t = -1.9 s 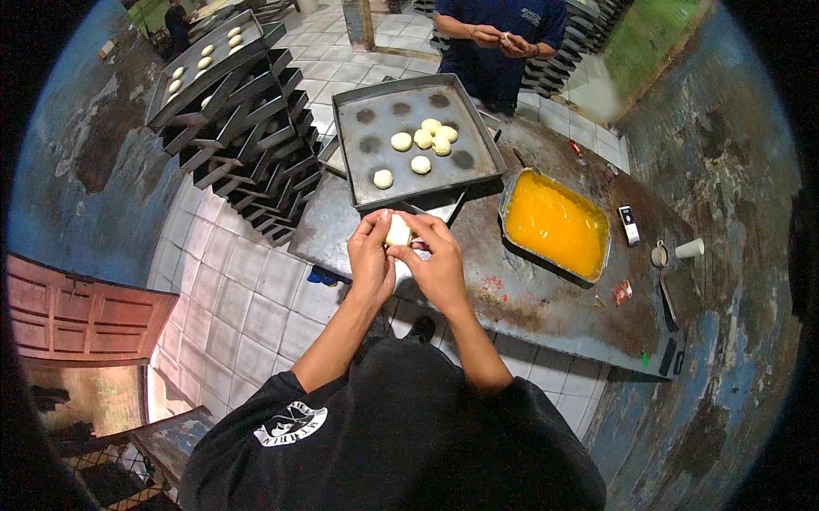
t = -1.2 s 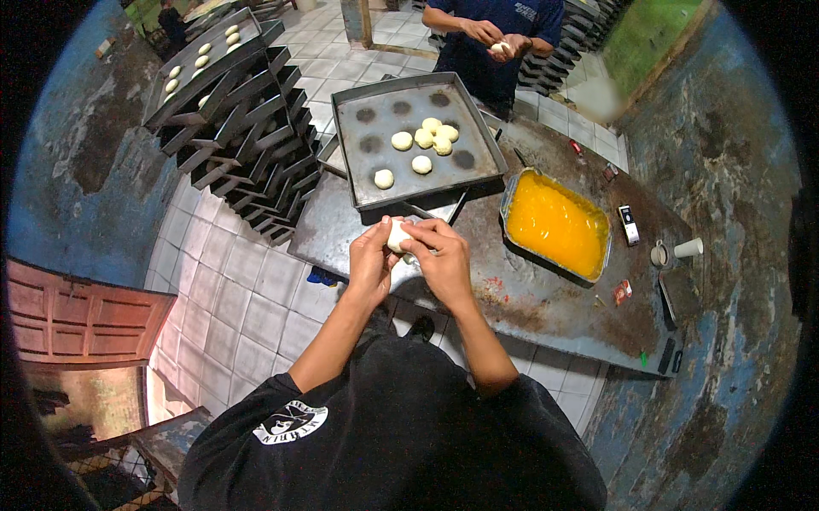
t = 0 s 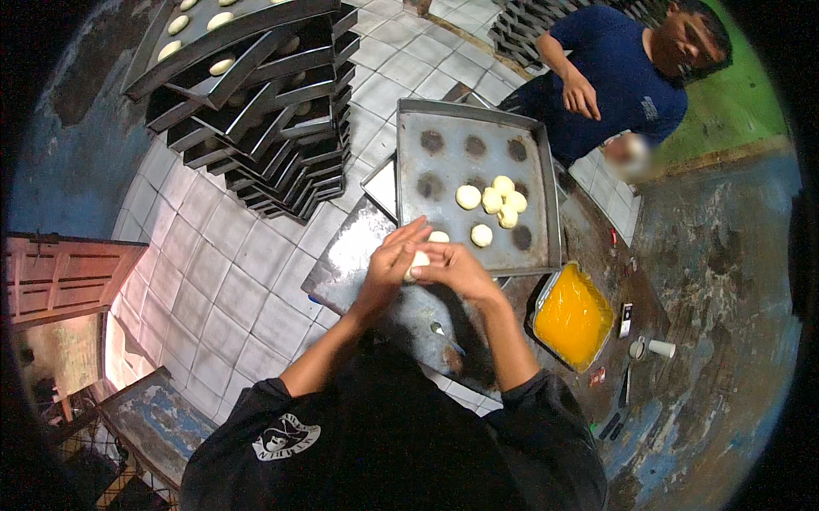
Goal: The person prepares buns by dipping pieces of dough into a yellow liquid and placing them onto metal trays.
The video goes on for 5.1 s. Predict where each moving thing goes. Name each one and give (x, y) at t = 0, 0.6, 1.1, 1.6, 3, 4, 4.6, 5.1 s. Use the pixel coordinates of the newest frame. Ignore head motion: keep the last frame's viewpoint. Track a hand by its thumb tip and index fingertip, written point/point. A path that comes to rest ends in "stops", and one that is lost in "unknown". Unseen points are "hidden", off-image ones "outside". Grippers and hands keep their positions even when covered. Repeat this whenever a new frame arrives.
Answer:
pale dough ball: (417, 264) (427, 217) (433, 185) stops
pale dough ball: (491, 201) (491, 201) (492, 203) (482, 292) (413, 357) (438, 349) (458, 355) (475, 376)
metal spoon: (444, 336) (444, 336) (444, 336) (444, 336) (531, 308) (444, 337) hidden hidden
left hand: (411, 242)/(426, 235) (316, 213)/(323, 213) (339, 215)/(346, 215) (471, 283)/(473, 276) (393, 349)/(415, 339) (417, 341)/(445, 336) (454, 368)/(458, 350) (496, 404)/(513, 385)
right hand: (417, 265)/(411, 248) (415, 172)/(427, 147) (494, 211)/(495, 202) (510, 292)/(495, 283) (535, 314)/(537, 314) (453, 334)/(452, 322) (472, 382)/(482, 366) (492, 391)/(491, 387)

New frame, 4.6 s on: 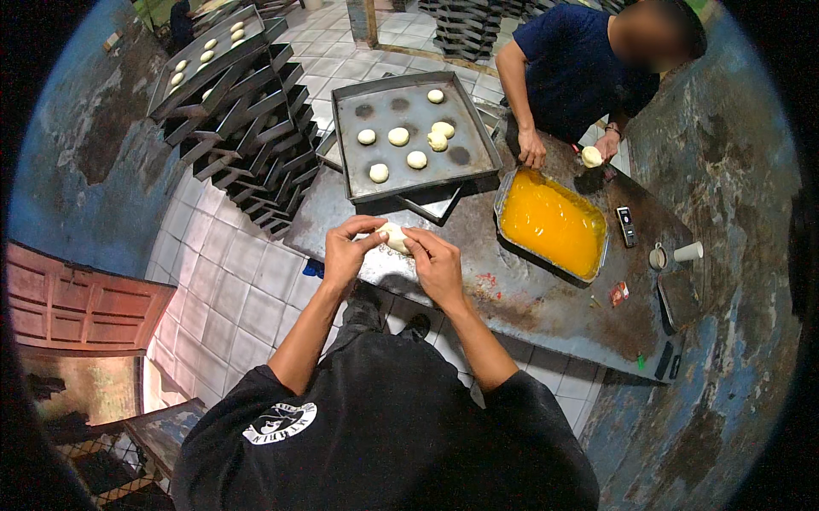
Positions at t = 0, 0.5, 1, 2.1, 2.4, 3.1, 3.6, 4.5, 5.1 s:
pale dough ball: (394, 238) (405, 241) (408, 231) (361, 199) (354, 182) (359, 135) (362, 110) stops
pale dough ball: (436, 142) (436, 142) (436, 142) (436, 142) (436, 142) (436, 142) (433, 140) (395, 242) (338, 276)
metal spoon: hidden hidden (419, 266) (419, 266) (419, 266) (419, 266) (419, 266) (436, 257) (447, 251)
left hand: (382, 238)/(382, 221) (398, 226)/(422, 216) (403, 227)/(416, 213) (345, 175)/(355, 177) (330, 148)/(346, 150) (231, 206)/(238, 205) (262, 183)/(269, 183) (385, 229)/(396, 225) (326, 253)/(335, 256)
right hand: (404, 249)/(404, 226) (413, 239)/(414, 237) (415, 229)/(425, 220) (352, 185)/(355, 176) (336, 167)/(336, 162) (357, 112)/(362, 101) (435, 144)/(439, 137) (405, 231)/(396, 237) (445, 259)/(450, 255)

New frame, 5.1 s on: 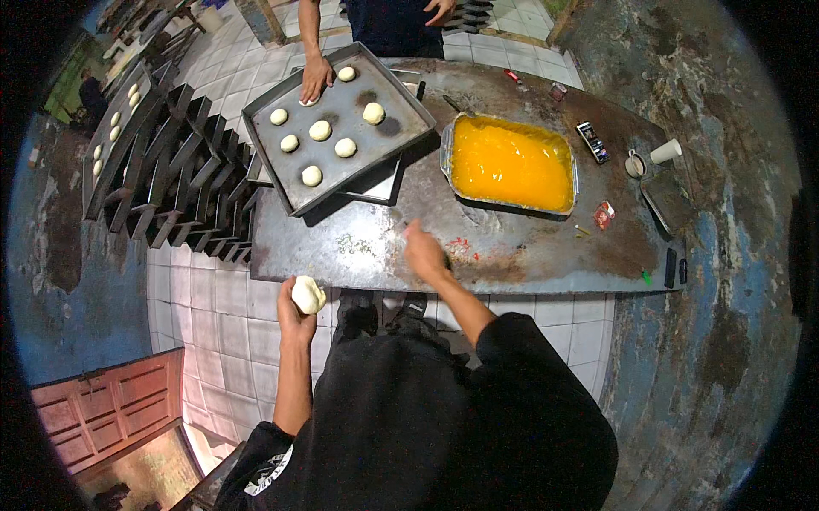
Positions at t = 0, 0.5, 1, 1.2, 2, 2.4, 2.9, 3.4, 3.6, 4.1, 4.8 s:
pale dough ball: (307, 295) (311, 283) (357, 241) (345, 237) (344, 237) (338, 226) (354, 229) (350, 234) (352, 222) (357, 226) hidden
metal spoon: (408, 229) (471, 176) (394, 222) (368, 245) (357, 256) (348, 263) hidden hidden hidden hidden hidden
left hand: (287, 277)/(298, 276) (273, 271)/(301, 266) (330, 227)/(350, 220) (313, 223)/(334, 214) (338, 251)/(331, 228) (332, 231)/(320, 208) (339, 228)/(337, 213) (329, 232)/(342, 213) (336, 227)/(341, 208) (336, 216)/(346, 210) (333, 178)/(353, 181)
right hand: (409, 237)/(413, 232) (467, 184)/(473, 183) (410, 235)/(415, 234) (378, 256)/(382, 253) (355, 257)/(339, 223) (352, 243)/(341, 227) (356, 233)/(356, 217) (349, 231)/(353, 221) (354, 237)/(352, 220) (351, 228)/(352, 217) (343, 208)/(341, 198)

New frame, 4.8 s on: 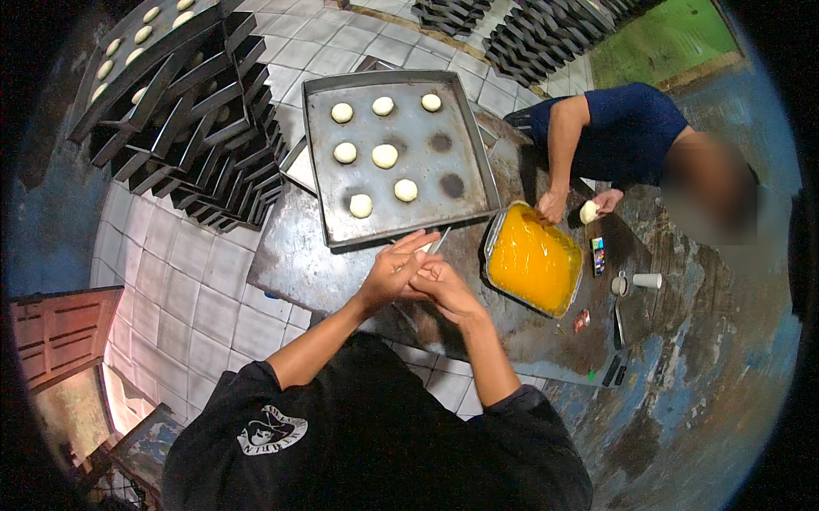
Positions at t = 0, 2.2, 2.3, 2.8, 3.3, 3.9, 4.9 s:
pale dough ball: (384, 156) (355, 316) (347, 320) (339, 323) (335, 326) (398, 303) (404, 322)
metal spoon: hidden (388, 297) (387, 295) (507, 264) (496, 261) (408, 318) hidden
left hand: (421, 255)/(432, 259) (331, 307)/(359, 302) (324, 311)/(349, 306) (321, 315)/(338, 310) (317, 319)/(332, 312) (383, 293)/(405, 293) (396, 333)/(395, 302)
right hand: (408, 278)/(402, 260) (388, 300)/(395, 297) (391, 305)/(401, 297) (506, 270)/(512, 267) (498, 267)/(502, 266) (410, 330)/(415, 327) (424, 340)/(420, 327)

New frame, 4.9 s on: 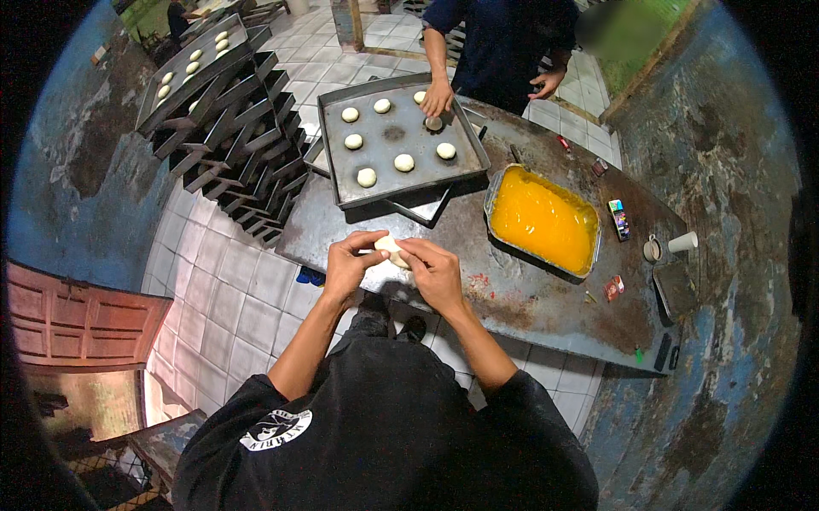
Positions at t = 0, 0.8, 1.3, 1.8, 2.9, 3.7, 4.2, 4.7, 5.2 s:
pale dough ball: (392, 250) (387, 231) (391, 231) (385, 216) (390, 137) (372, 82) (372, 82) hidden hidden
pale dough ball: hidden hidden hidden hidden hidden hidden (398, 176) (401, 218) (356, 278)
left hand: (383, 258)/(381, 229) (374, 209)/(382, 210) (380, 221)/(391, 217) (379, 202)/(389, 199) (269, 201)/(272, 200) (257, 222)/(261, 221) (303, 193)/(306, 193) (395, 212)/(397, 211) (326, 261)/(352, 261)
right hand: (404, 255)/(398, 240) (391, 244)/(392, 229) (395, 235)/(398, 222) (390, 216)/(393, 209) (393, 148)/(402, 137) (437, 148)/(430, 155) (401, 181)/(404, 176) (412, 199)/(408, 208) (410, 275)/(421, 270)

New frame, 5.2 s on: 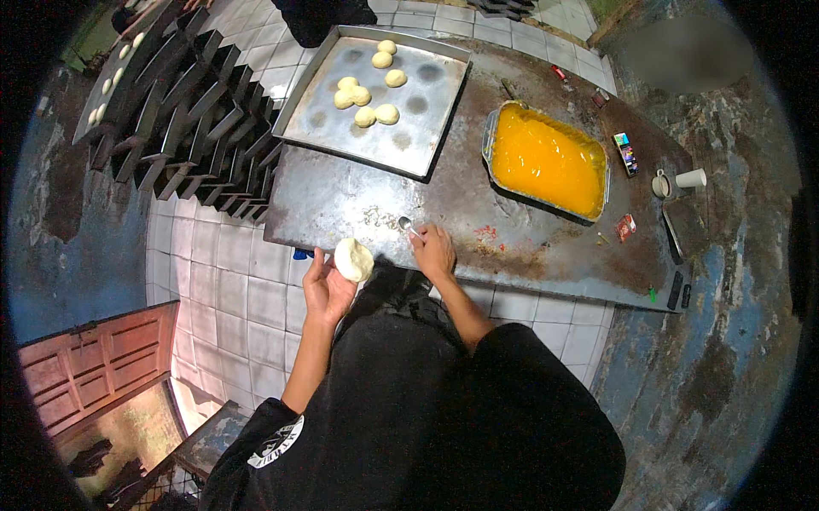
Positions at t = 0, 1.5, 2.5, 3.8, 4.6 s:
pale dough ball: (353, 259) (405, 189) (378, 223) (377, 228) (338, 208)
metal spoon: (408, 227) (455, 190) hidden (405, 261) hidden
left hand: (317, 249)/(345, 242) (384, 173)/(404, 169) (369, 241)/(368, 211) (357, 201)/(388, 199) (316, 183)/(333, 186)
right hand: (411, 237)/(421, 229) (465, 203)/(469, 204) (384, 248)/(376, 201) (380, 213)/(384, 203) (339, 201)/(338, 191)

